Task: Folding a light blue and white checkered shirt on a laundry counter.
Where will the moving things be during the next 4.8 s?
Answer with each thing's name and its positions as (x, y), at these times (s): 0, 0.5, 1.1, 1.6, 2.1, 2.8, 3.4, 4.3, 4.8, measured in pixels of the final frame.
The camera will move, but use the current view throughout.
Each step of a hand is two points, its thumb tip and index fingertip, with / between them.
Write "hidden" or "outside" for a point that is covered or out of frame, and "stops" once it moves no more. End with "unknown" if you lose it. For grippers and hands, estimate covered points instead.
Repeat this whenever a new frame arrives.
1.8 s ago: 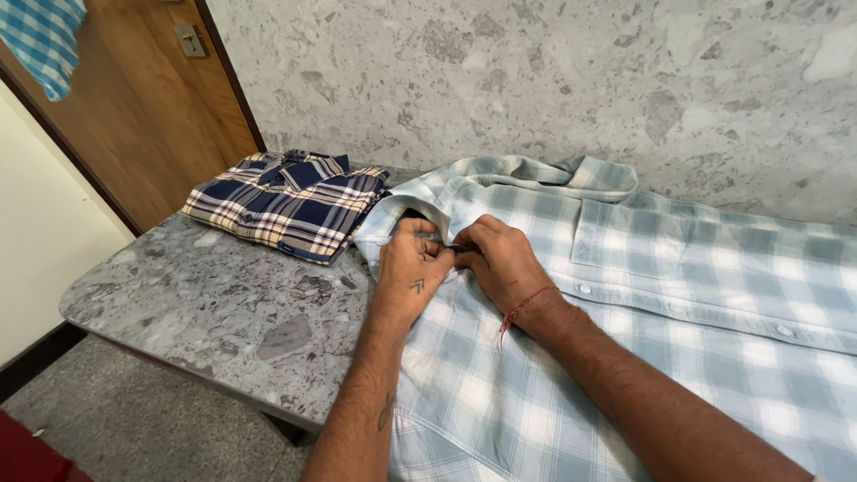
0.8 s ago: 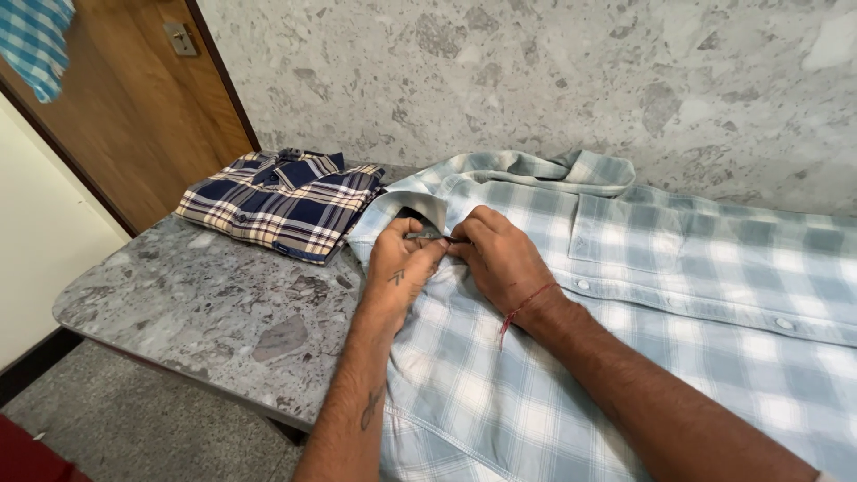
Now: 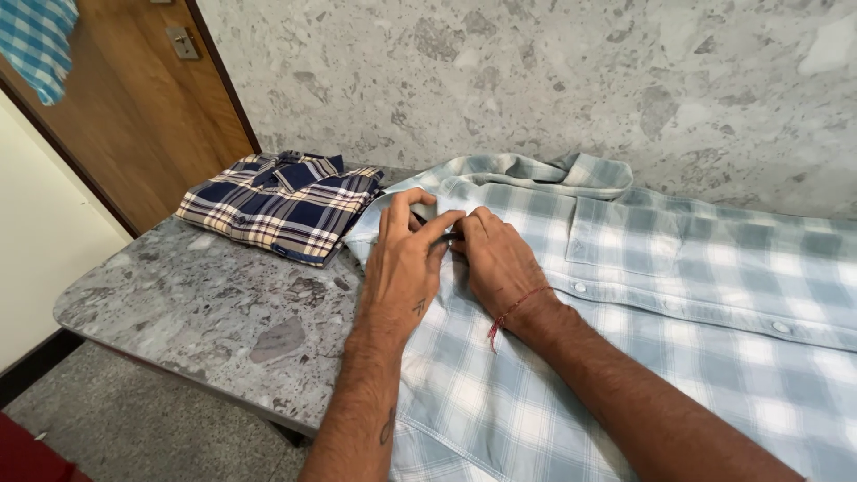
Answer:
left hand: (446, 253)/(461, 215) (454, 247)/(451, 234) (456, 251)/(453, 239) (454, 253)/(445, 236) (452, 242)/(448, 226) (451, 240)/(441, 229) (451, 244)/(439, 231) (454, 232)/(438, 236) (456, 237)/(447, 240)

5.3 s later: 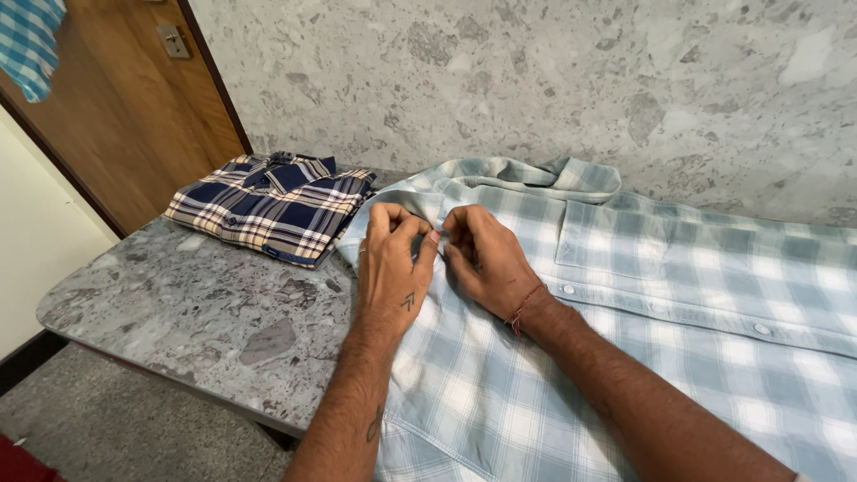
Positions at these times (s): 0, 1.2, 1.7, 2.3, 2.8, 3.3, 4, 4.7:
light blue and white checkered shirt: (629, 321) (606, 300) (538, 312) (534, 311) (537, 307) (545, 309) (554, 310) (574, 313)
left hand: (436, 235)/(427, 236) (359, 246)/(338, 235) (358, 225)/(351, 229) (343, 234)/(343, 246) (348, 225)/(353, 235) (352, 242)/(357, 244) (352, 245)/(354, 245) (327, 230)/(341, 233)
right hand: (451, 251)/(450, 225) (409, 207)/(436, 219) (372, 211)/(373, 190) (382, 175)/(394, 185) (388, 179)/(393, 195) (414, 169)/(412, 189) (407, 191)/(393, 183) (383, 301)/(384, 290)

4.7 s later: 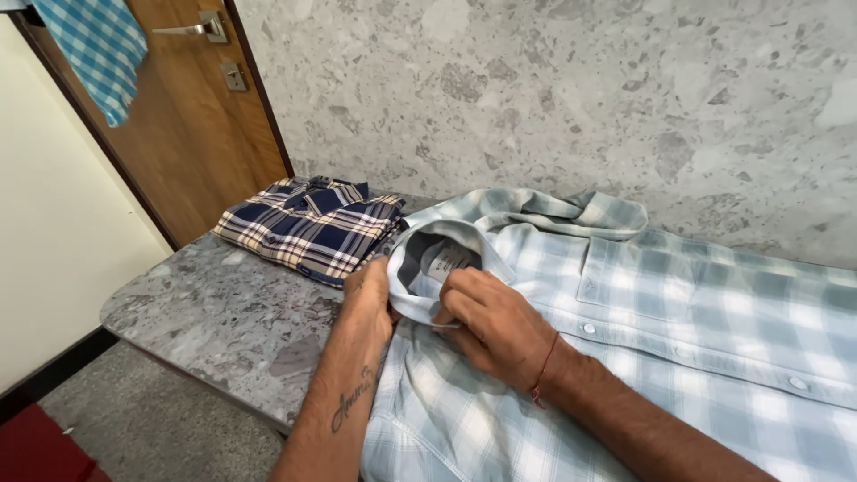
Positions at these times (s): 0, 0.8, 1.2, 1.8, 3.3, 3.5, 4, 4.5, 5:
light blue and white checkered shirt: (643, 359) (609, 363) (581, 352) (589, 360) (626, 357) (626, 358) (634, 351) (635, 350) (611, 359)
left hand: (384, 256)/(397, 260) (409, 243)/(402, 247) (412, 243)/(421, 260) (444, 246)/(444, 206) (397, 242)/(392, 283) (405, 238)/(402, 264) (413, 260)/(422, 258) (419, 257)/(420, 252) (417, 258)/(423, 265)
right hand: (446, 332)/(449, 322) (441, 239)/(456, 232) (468, 230)/(467, 243) (472, 254)/(452, 227) (407, 298)/(422, 293) (418, 253)/(440, 298) (427, 241)/(441, 289) (427, 240)/(439, 283) (434, 303)/(451, 277)

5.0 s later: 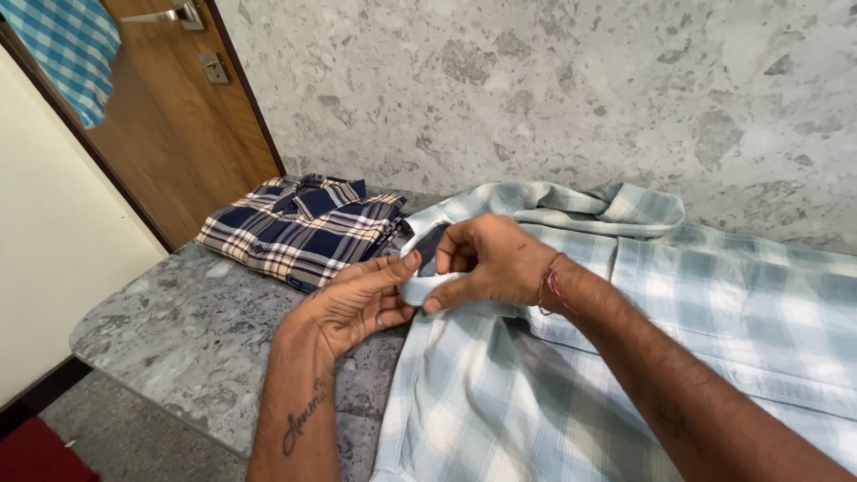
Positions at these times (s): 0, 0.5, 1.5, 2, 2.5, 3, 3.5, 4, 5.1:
light blue and white checkered shirt: (629, 368) (615, 369) (665, 349) (666, 373) (781, 425) (829, 456) (816, 454) outside (816, 438)
left hand: (409, 260)/(416, 266) (407, 273)/(414, 253) (426, 243)/(428, 270) (449, 291)/(411, 296) (512, 345)/(471, 253) (480, 358)/(492, 324) outside/(458, 375) outside/(728, 422) (700, 429)/(621, 328)
right hand: (429, 311)/(447, 280) (421, 261)/(480, 292) (416, 275)/(452, 263) (627, 291)/(630, 284) outside outside outside outside outside

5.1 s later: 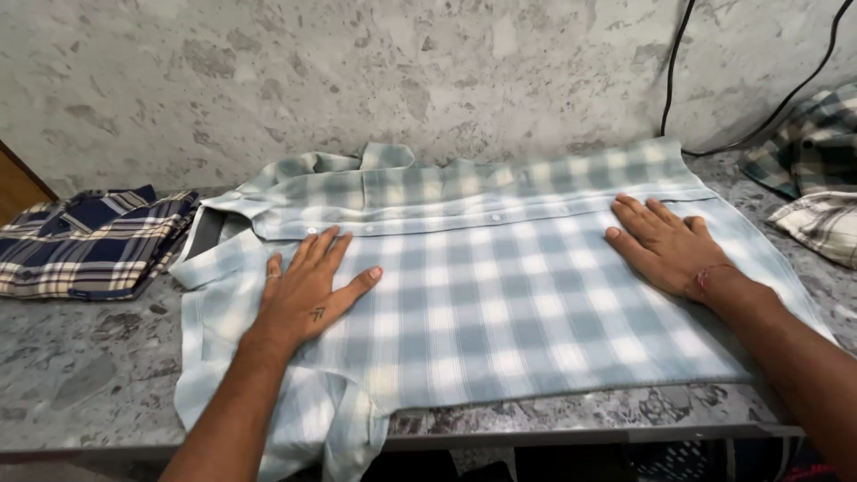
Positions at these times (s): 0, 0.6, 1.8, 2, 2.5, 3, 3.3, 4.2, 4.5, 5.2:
light blue and white checkered shirt: (455, 268) (451, 266) (454, 264) (454, 267) (450, 278) (459, 276) (453, 268) (467, 258) (450, 261) (471, 261)
left hand: (378, 280)/(343, 241) (289, 296)/(295, 272) (353, 281)/(329, 250) (317, 288)/(293, 255) (331, 302)/(301, 283) (486, 333)/(438, 283) (490, 317)/(436, 277) (541, 279)/(485, 232) (517, 269)/(507, 233) (514, 268)/(472, 229)
right hand: (614, 242)/(621, 207) (610, 240)/(615, 204) (679, 268)/(693, 228) (682, 269)/(698, 229) (641, 271)/(662, 264) (605, 300)/(616, 252) (663, 281)/(686, 245) (693, 243)/(707, 211) (638, 240)/(653, 213) (668, 246)/(682, 213)

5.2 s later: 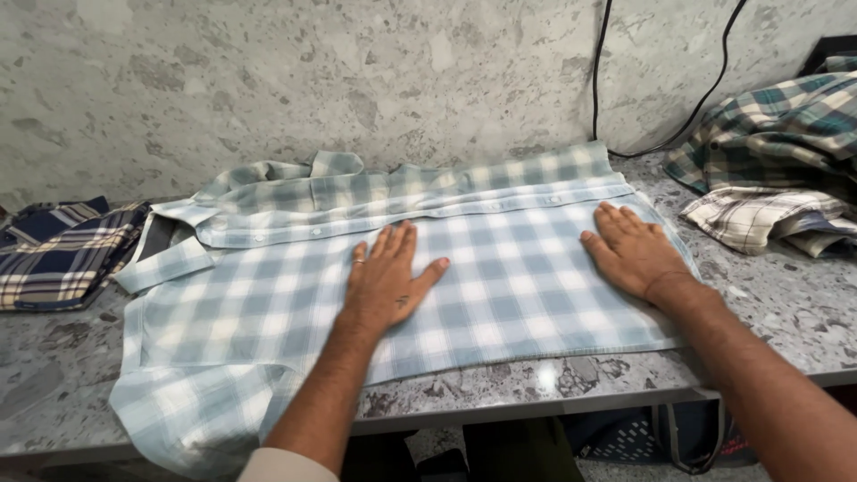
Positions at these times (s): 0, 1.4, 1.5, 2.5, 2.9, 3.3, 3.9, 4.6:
light blue and white checkered shirt: (408, 257) (395, 256) (385, 261) (425, 308) (416, 292) (424, 251) (430, 251) (435, 286)
left hand: (444, 261)/(408, 227) (339, 327)/(336, 302) (367, 324)/(349, 307) (248, 334)/(268, 317) (83, 208)/(108, 181) (40, 94)/(56, 71) (408, 232)/(381, 220) (338, 265)/(321, 251)
right hand: (584, 236)/(598, 207) (566, 269)/(516, 241) (564, 248)/(533, 227) (609, 275)/(622, 284) (651, 209)/(671, 216) (634, 186)/(646, 177) (540, 200)/(546, 200) (563, 252)/(566, 226)

